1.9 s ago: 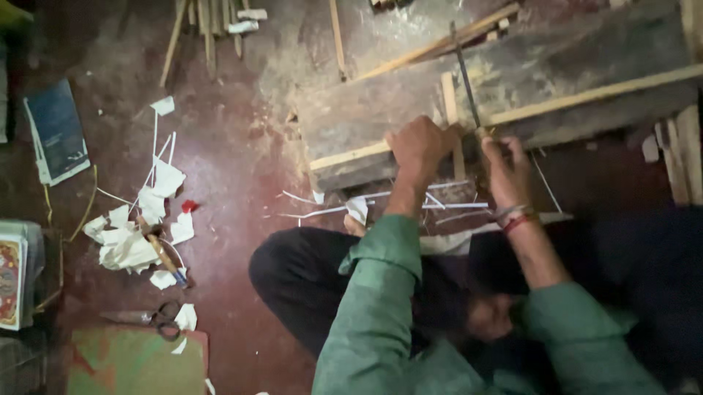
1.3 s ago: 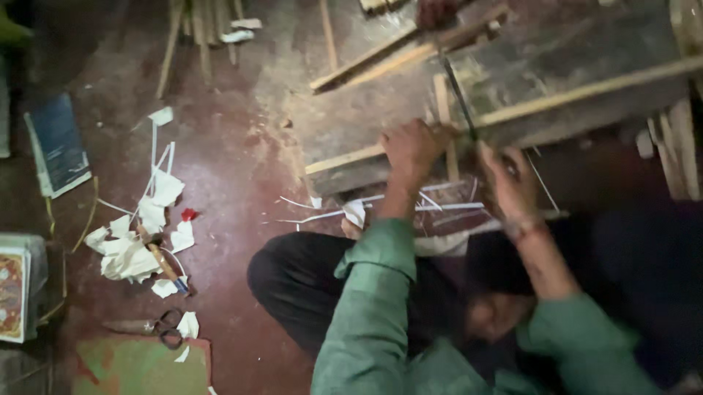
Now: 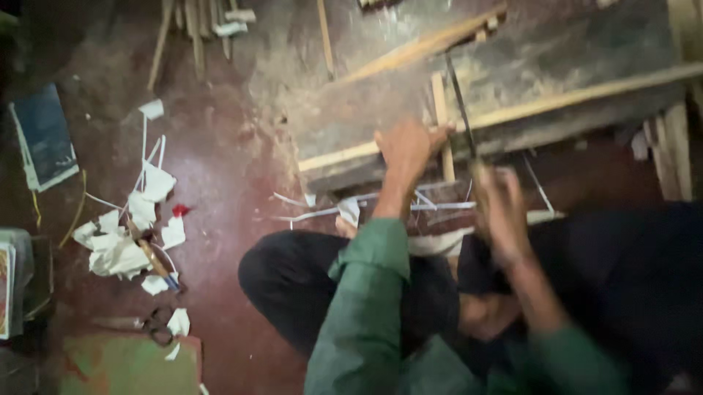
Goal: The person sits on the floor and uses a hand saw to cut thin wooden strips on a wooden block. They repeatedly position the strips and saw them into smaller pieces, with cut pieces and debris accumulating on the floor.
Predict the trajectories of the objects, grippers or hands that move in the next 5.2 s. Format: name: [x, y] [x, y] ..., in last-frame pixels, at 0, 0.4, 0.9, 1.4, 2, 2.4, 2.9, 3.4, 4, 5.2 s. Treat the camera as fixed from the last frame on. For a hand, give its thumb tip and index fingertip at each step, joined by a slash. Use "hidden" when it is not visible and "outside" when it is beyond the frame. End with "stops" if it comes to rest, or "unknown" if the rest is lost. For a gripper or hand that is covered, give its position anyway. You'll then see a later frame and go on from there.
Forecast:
hand saw with wooden handle: [469, 134] [458, 122] [465, 141] [453, 101] [458, 104] [465, 109] [464, 118] stops
long thin wooden strip: [522, 110] [508, 89] [510, 102] [503, 104] [507, 85] [521, 89] [527, 94] [527, 94] [527, 94] [516, 97]
left hand: [449, 126]/[419, 138] [443, 121]/[414, 134] [443, 114]/[413, 134] [444, 128]/[414, 144] [444, 113]/[413, 128] [431, 129]/[422, 112] [411, 111]/[437, 83] [419, 112]/[433, 97] [428, 107]/[427, 83] [439, 133]/[421, 131]
right hand: [487, 169]/[482, 172] [480, 181]/[482, 183] [479, 160]/[480, 164] [475, 151]/[476, 155] [482, 159]/[482, 163] [460, 172]/[488, 153] [470, 169]/[485, 162] stops

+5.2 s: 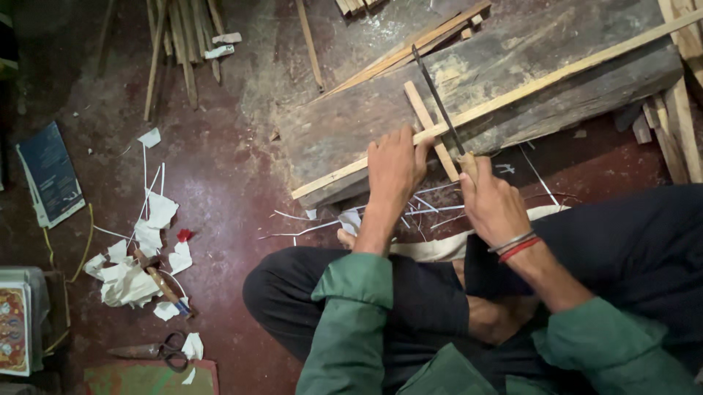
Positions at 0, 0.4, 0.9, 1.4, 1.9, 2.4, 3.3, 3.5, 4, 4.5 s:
hand saw with wooden handle: [449, 125] [457, 134] [450, 137] [450, 131] [453, 131] [439, 108] [447, 121] [449, 132] [439, 110] [462, 151]
long thin wooden strip: [503, 100] [513, 99] [504, 96] [501, 98] [505, 96] [494, 95] [492, 107] [491, 103] [488, 99] [495, 104]
left hand: [430, 139]/[413, 138] [431, 130]/[415, 148] [423, 132]/[407, 136] [433, 129]/[407, 148] [433, 127]/[410, 140] [432, 128]/[410, 140] [435, 129]/[414, 141] [434, 124]/[413, 137] [435, 132]/[412, 146] [432, 124]/[413, 137]
right hand: [464, 176]/[476, 164] [468, 184]/[474, 175] [462, 183]/[475, 176] [466, 189]/[472, 152] [464, 177]/[473, 171] [459, 166]/[471, 164] [459, 168]/[468, 160] [461, 174]/[468, 164] [458, 162]/[470, 160] [473, 193]/[480, 183]

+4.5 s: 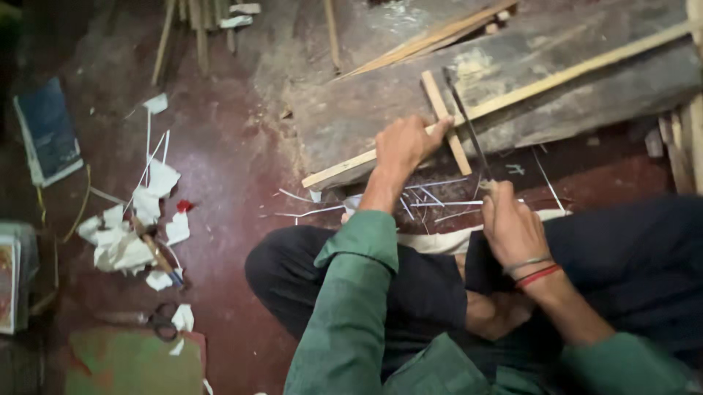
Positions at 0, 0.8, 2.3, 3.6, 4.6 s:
hand saw with wooden handle: [476, 143] [452, 92] [471, 148] [468, 123] [470, 129]
long thin wooden strip: [514, 97] [505, 90] [512, 92] [513, 97] [502, 76]
right hand: [483, 186]/[491, 176] [465, 154]/[478, 148] [482, 186]/[485, 174] [472, 178]/[473, 164] [488, 186]/[502, 181]

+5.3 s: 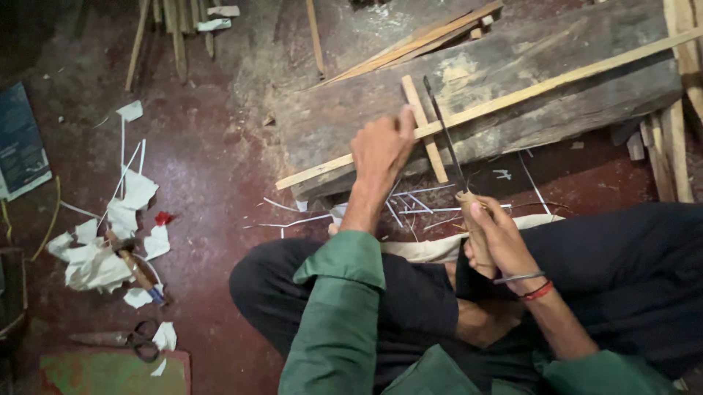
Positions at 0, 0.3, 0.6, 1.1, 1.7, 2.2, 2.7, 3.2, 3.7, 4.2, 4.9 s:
hand saw with wooden handle: [453, 154] [453, 149] [456, 154] [451, 150] [445, 130] [446, 110] [449, 109] [450, 112] stops
left hand: [409, 108]/[399, 131] [399, 97]/[372, 72] [402, 104]/[376, 73] [402, 108]/[380, 70] [401, 111]/[376, 69] [402, 111]/[378, 71] [404, 110]/[376, 77] [415, 120]/[407, 106] [434, 159]/[419, 168] [430, 157]/[409, 169] [399, 95]/[389, 114]
right hand: [474, 205]/[466, 201] [474, 208]/[476, 200] [473, 210]/[476, 205] [463, 200]/[464, 200] [461, 167]/[463, 171] [450, 178]/[466, 162] [437, 180]/[462, 159] [460, 159]/[466, 161] [462, 159]/[465, 165] [459, 162]/[461, 164] [466, 174]/[467, 173]

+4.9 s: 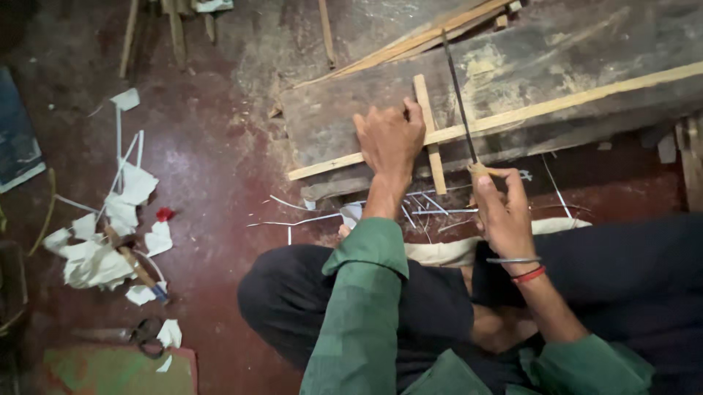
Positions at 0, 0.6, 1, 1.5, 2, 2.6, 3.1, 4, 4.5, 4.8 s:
hand saw with wooden handle: [465, 121] [465, 122] [456, 103] [468, 146] [463, 103] [459, 119] [457, 95] [458, 104] [474, 137] [476, 137]
long thin wooden strip: [511, 116] [509, 120] [501, 121] [507, 128] [507, 122] [497, 118] [505, 117] [501, 119] [507, 128] [509, 132]
left hand: [410, 100]/[398, 118] [418, 99]/[410, 122] [416, 106]/[410, 125] [415, 101]/[411, 119] [417, 104]/[410, 123] [413, 100]/[413, 118] [417, 108]/[411, 126] [419, 107]/[416, 124] [417, 101]/[414, 114] [418, 98]/[411, 116]
right hand: [482, 184]/[482, 182] [480, 176]/[480, 176] [477, 170]/[480, 174] [480, 184]/[484, 189] [484, 180]/[487, 184] [483, 184]/[485, 185] [482, 161]/[484, 165] [489, 174]/[491, 178] [492, 179]/[494, 177] [487, 172]/[489, 168]

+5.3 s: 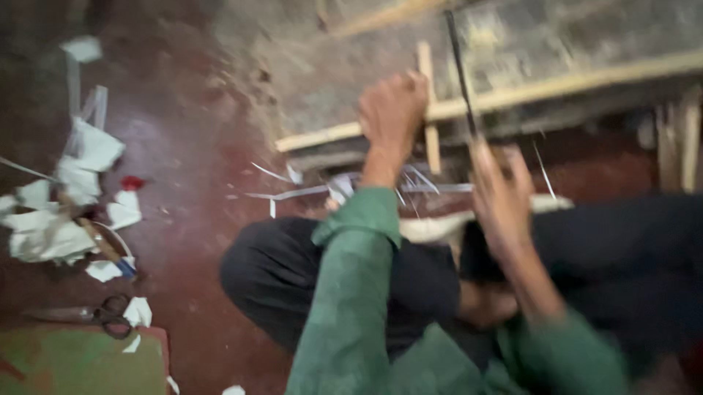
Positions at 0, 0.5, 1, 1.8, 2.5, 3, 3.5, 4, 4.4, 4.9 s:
hand saw with wooden handle: [466, 99] [460, 79] [478, 115] [470, 131] [460, 91] [469, 126] [472, 108] [493, 118] [493, 120] [465, 119]
long thin wooden strip: [507, 95] [497, 100] [509, 106] [507, 99] [595, 71] stops
left hand: [419, 67]/[413, 88] [418, 79]/[410, 97] [418, 73]/[408, 89] [415, 71]/[408, 91] [412, 77]/[409, 101] [412, 75]/[402, 91] [410, 72]/[401, 94] [431, 124]/[410, 98] [412, 111]/[415, 108] [421, 110]/[410, 104]
right hand: [484, 150]/[485, 156] [485, 152]/[486, 157] [483, 169]/[483, 174] [487, 169]/[488, 175] [476, 158]/[475, 166] [477, 162]/[475, 169] [494, 169]/[496, 173] [512, 180]/[508, 180] [508, 183]/[503, 182] [485, 182]/[483, 179]

